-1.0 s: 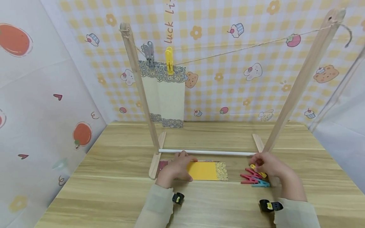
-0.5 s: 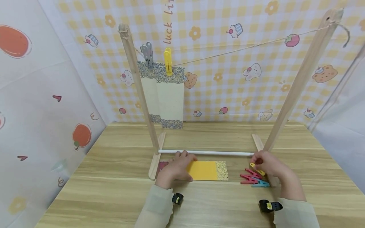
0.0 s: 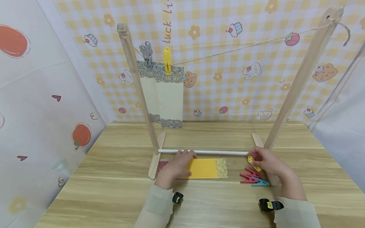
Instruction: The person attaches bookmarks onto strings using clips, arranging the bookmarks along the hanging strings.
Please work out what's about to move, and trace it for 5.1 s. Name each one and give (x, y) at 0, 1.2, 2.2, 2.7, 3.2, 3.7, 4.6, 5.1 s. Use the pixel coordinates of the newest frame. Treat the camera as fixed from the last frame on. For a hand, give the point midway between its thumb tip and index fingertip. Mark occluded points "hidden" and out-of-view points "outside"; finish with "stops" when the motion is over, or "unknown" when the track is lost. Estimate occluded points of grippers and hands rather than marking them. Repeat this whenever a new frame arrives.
yellow bookmark with lace pattern: (200, 168) (200, 163) (204, 157) (205, 154) (204, 150) (202, 146) (196, 130) (193, 117)
yellow clip: (254, 163) (251, 150) (250, 146) (248, 143) (244, 138) (241, 136) (238, 120) (229, 110)
left hand: (192, 167) (191, 159) (191, 156) (191, 154) (189, 152) (187, 148) (179, 134) (176, 124)
right hand: (248, 162) (247, 150) (246, 143) (244, 141) (241, 138) (238, 137) (233, 122) (226, 112)

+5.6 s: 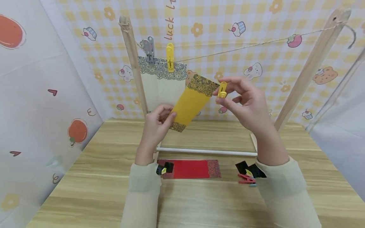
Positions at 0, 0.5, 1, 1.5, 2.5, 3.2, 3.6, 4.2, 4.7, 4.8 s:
yellow bookmark with lace pattern: (190, 103) (191, 94) (192, 92) (193, 94) (193, 92) (196, 91) (199, 97) stops
yellow clip: (222, 90) (211, 71) (207, 51) (200, 44) (197, 57) (203, 55) (202, 61) stops
left hand: (174, 113) (176, 104) (177, 102) (178, 104) (181, 105) (182, 112) (179, 121) (184, 144) (189, 155) (189, 156)
right hand: (217, 91) (206, 68) (201, 45) (193, 36) (189, 50) (196, 48) (199, 49) (224, 76) (231, 131) (232, 138)

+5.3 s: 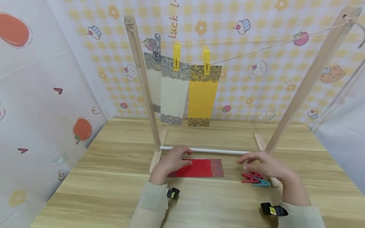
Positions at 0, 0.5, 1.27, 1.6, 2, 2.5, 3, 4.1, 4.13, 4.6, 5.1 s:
red bookmark with lace pattern: (193, 168) (194, 167) (194, 167) (194, 167) (193, 167) (194, 166) (195, 166) (197, 166) (197, 166) (200, 164) (205, 159)
red clip: (250, 179) (250, 179) (250, 177) (251, 175) (247, 172) (247, 165) (249, 160) (249, 156) (249, 156) (249, 154) (250, 147)
left hand: (191, 159) (191, 164) (191, 169) (191, 169) (190, 169) (190, 167) (191, 166) (193, 164) (193, 164) (195, 163) (197, 160)
right hand: (240, 165) (243, 180) (246, 185) (246, 184) (245, 178) (242, 167) (242, 155) (244, 153) (244, 152) (245, 151) (245, 145)

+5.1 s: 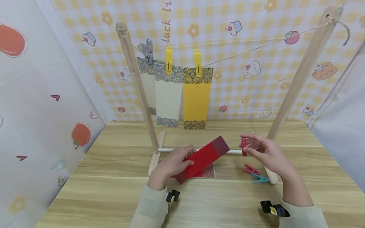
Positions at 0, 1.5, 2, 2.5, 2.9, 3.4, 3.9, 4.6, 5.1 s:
red bookmark with lace pattern: (201, 160) (212, 130) (213, 119) (214, 108) (220, 106) (217, 100) stops
red clip: (244, 146) (240, 114) (241, 91) (234, 70) (235, 52) (231, 46) (230, 49) (229, 56) (228, 59)
left hand: (194, 160) (199, 136) (200, 126) (202, 118) (206, 113) (206, 109) (206, 108) (208, 106) (208, 110)
right hand: (241, 144) (239, 111) (240, 85) (234, 64) (235, 44) (231, 34) (229, 38) (226, 48) (224, 50)

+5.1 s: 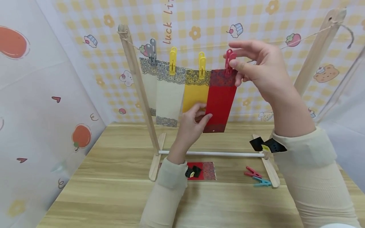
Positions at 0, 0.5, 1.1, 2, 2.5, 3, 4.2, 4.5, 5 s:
left hand: (210, 112) (205, 122) (196, 135) (194, 154) (191, 160) (189, 168) (191, 173) (191, 171) (193, 170)
right hand: (229, 53) (249, 55) (264, 101) (247, 154) (245, 168) (247, 177) (250, 176) (248, 173) (247, 166)

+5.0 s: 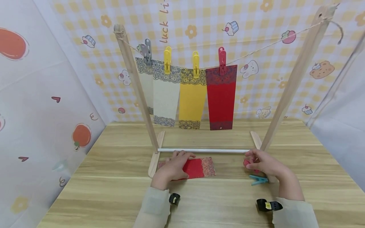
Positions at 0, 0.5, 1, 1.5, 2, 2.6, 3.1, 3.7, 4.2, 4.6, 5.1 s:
red bookmark with lace pattern: (188, 169) (189, 172) (191, 173) (194, 172) (199, 170) (205, 163) (212, 152) (217, 139) (223, 130) (229, 121) (237, 108)
red clip: (250, 163) (250, 161) (250, 155) (249, 152) (244, 148) (239, 137) (243, 118) (253, 82) (253, 61) (254, 51) (256, 43)
left hand: (191, 167) (190, 170) (191, 168) (194, 167) (200, 165) (205, 159) (209, 149) (213, 138) (217, 130) (221, 121) (227, 108)
right hand: (244, 163) (242, 162) (243, 154) (243, 150) (239, 146) (235, 137) (240, 115) (251, 76) (251, 56) (253, 45) (256, 36)

